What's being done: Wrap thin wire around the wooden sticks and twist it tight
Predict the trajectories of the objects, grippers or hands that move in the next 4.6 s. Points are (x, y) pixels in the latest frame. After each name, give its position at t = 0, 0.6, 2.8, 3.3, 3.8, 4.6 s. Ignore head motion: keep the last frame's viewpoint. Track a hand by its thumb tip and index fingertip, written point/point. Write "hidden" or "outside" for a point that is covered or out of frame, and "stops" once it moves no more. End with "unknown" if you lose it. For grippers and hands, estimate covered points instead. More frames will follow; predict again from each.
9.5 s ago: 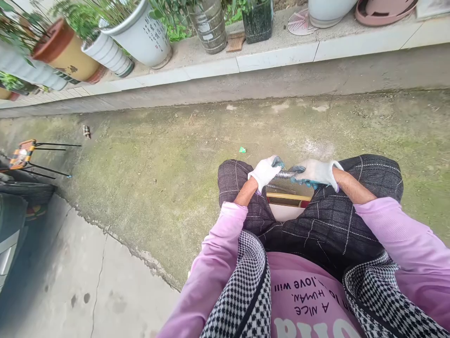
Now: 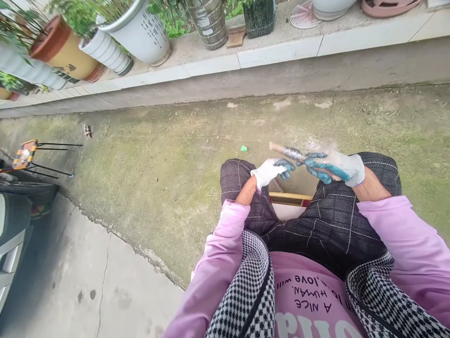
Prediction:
thick wooden stick wrapped with silver wire: (297, 156) (295, 165) (296, 169) (302, 152) (296, 169) (294, 173)
thin stick wound with wire: (276, 184) hidden hidden (297, 180) (279, 181) hidden
left hand: (294, 168)/(292, 171) (288, 168)/(288, 168) stops

